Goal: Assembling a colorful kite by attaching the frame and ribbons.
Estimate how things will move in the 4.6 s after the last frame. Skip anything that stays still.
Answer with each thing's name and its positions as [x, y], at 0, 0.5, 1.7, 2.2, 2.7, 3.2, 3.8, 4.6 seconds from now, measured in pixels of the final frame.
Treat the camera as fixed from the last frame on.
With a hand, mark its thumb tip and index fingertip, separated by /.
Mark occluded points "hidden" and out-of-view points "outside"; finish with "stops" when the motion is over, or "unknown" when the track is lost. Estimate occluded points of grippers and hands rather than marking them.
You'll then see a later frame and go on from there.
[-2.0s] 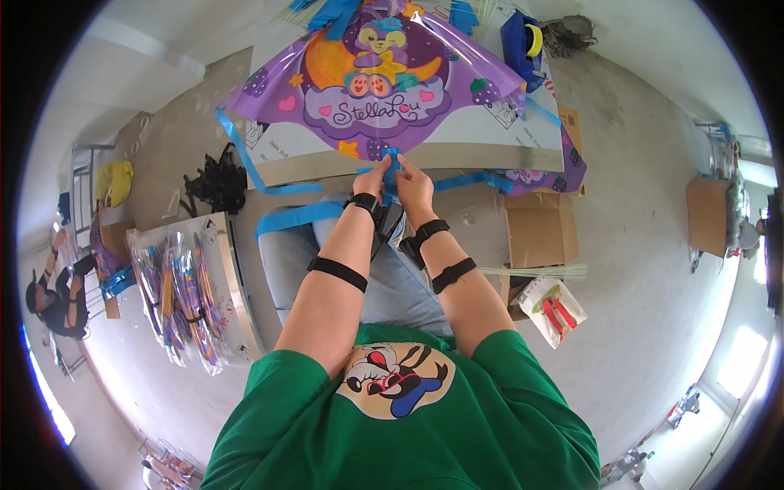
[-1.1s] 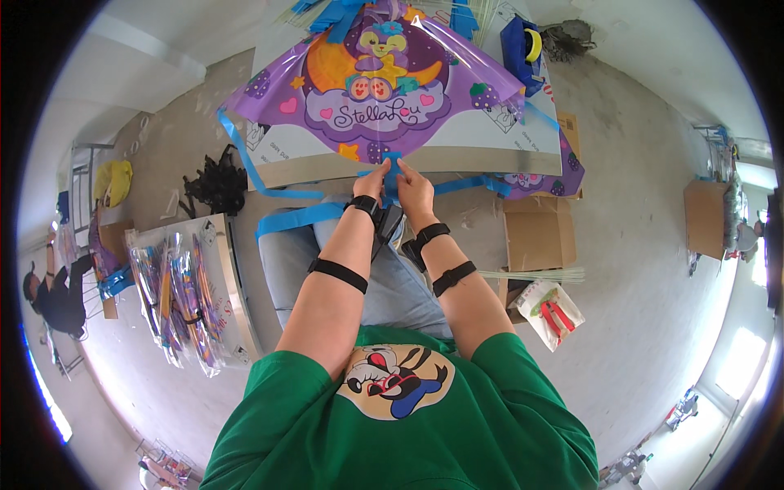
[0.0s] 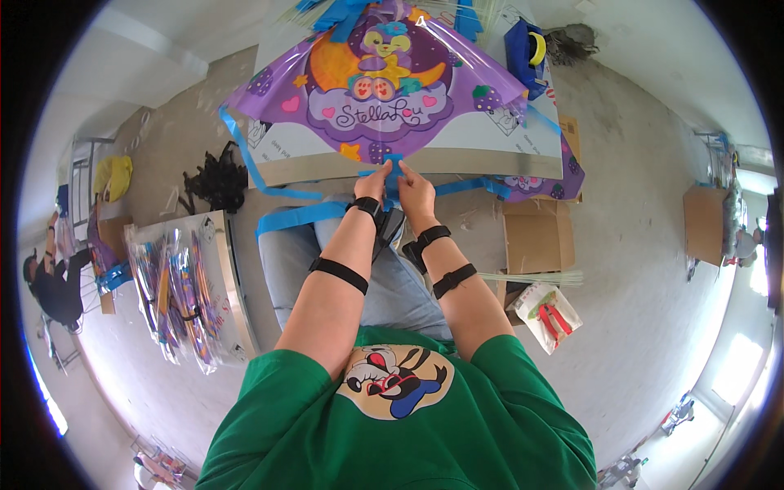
blue ribbon strip: [392, 178] [399, 187] [401, 183] [403, 183] [409, 181] [411, 178] [412, 177] [408, 171]
piece of clear tape: hidden hidden [540, 94] [542, 115] [411, 138] [382, 149] [383, 152] [396, 155]
right hand: [402, 179]/[402, 164] [538, 104]/[538, 102] [539, 95]/[542, 95] [541, 114]/[539, 115] [418, 133]/[413, 132] [396, 149]/[387, 144] [397, 149]/[384, 145] [403, 148]/[391, 145]

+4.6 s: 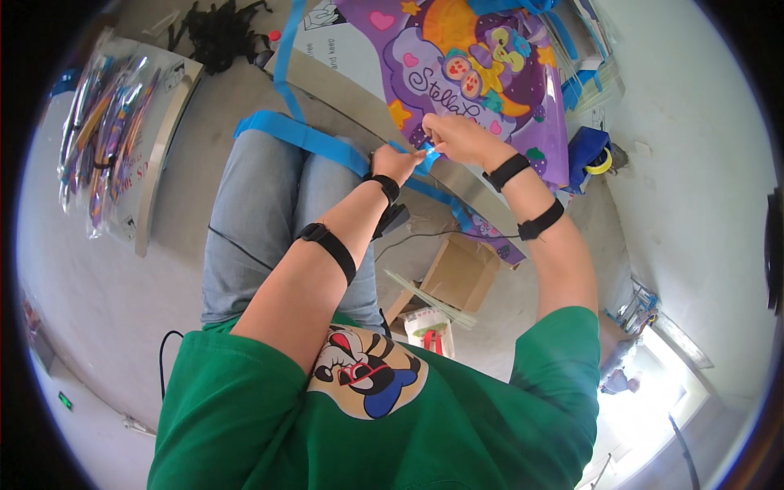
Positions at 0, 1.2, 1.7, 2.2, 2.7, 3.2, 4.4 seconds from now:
blue ribbon strip: [305, 136] [305, 136] [305, 136] [305, 136] [305, 136] [305, 136] [409, 149]
left hand: [424, 155]/[403, 169] [426, 151]/[403, 167] [424, 154]/[404, 165] [424, 151]/[402, 166] [424, 152]/[401, 165] [425, 154]/[404, 160] [420, 169]/[425, 168]
right hand: [440, 145]/[434, 134] [437, 142]/[428, 134] [430, 146]/[426, 132] [426, 132]/[428, 127] [438, 139]/[439, 115] [441, 135]/[446, 118] [430, 178]/[436, 157]

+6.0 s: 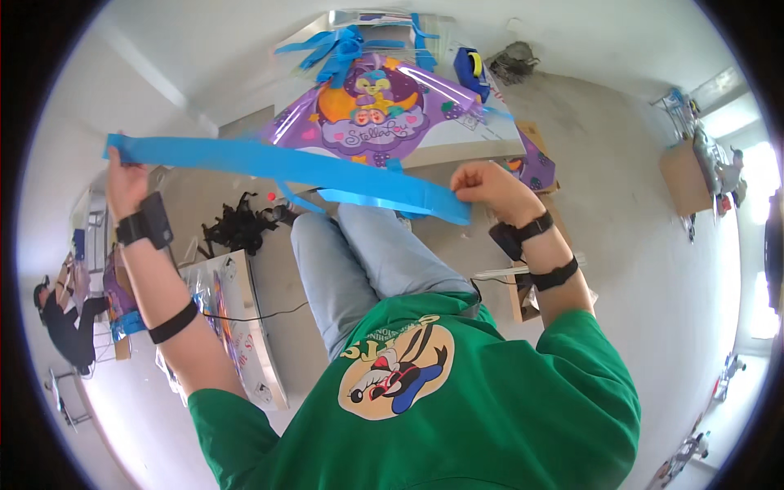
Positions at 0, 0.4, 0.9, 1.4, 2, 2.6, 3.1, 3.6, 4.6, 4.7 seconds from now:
blue ribbon strip: [294, 165] [418, 227] [396, 218] [383, 197] [387, 201] [386, 203] [386, 203] [386, 201] [396, 223] [394, 223]
left hand: [112, 147]/[122, 135] [327, 159]/[331, 161] [380, 177]/[375, 179] [370, 176]/[368, 183] [377, 170]/[373, 189] [378, 178]/[374, 189] [378, 181]/[375, 190] [378, 177]/[373, 185] [376, 179]/[368, 193] [369, 180]/[361, 191]
right hand: [457, 198]/[450, 190] [521, 291]/[518, 282] [389, 185]/[388, 184] [382, 185]/[383, 190] [385, 188]/[386, 193] [385, 189]/[387, 194] [385, 188]/[387, 193] [386, 189]/[387, 194] [432, 165]/[433, 166] [463, 128]/[462, 130]

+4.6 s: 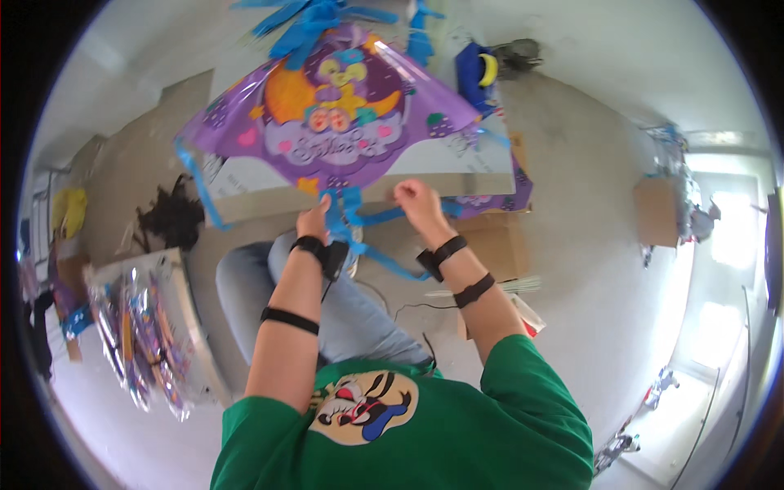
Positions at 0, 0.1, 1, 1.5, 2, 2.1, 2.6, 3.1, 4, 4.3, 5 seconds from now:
blue ribbon strip: [347, 238] [344, 239] [357, 238] [359, 242] [351, 231] [345, 230] [348, 207] stops
piece of clear tape: hidden hidden hidden [494, 114] [498, 124] [477, 123] [324, 182] [323, 189] hidden hidden hidden
left hand: [328, 194]/[317, 203] [320, 197]/[309, 202] [328, 198]/[317, 207] [327, 198]/[313, 208] [335, 195]/[330, 201] [334, 197]/[327, 202] [341, 194]/[332, 199] [341, 192]/[331, 191] [346, 192]/[335, 187] [342, 192]/[334, 192] [333, 189]/[332, 197]
right hand: [400, 191]/[400, 190] [447, 149]/[446, 149] [498, 96]/[499, 99] [493, 112]/[497, 111] [501, 124]/[499, 124] [477, 120]/[476, 120] [340, 183]/[324, 179] [335, 181]/[322, 183] [328, 184]/[324, 179] [334, 178]/[319, 170] [336, 184]/[319, 165]

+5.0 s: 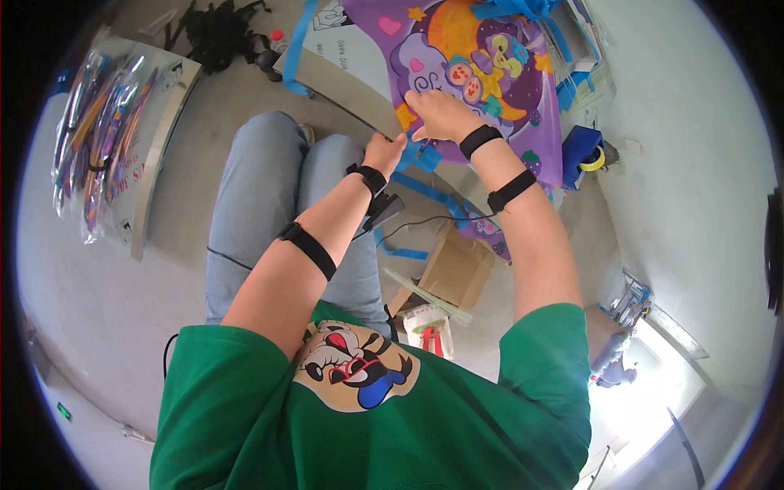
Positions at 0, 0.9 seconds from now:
left hand: [409, 135]/[397, 138] [387, 118]/[381, 132]

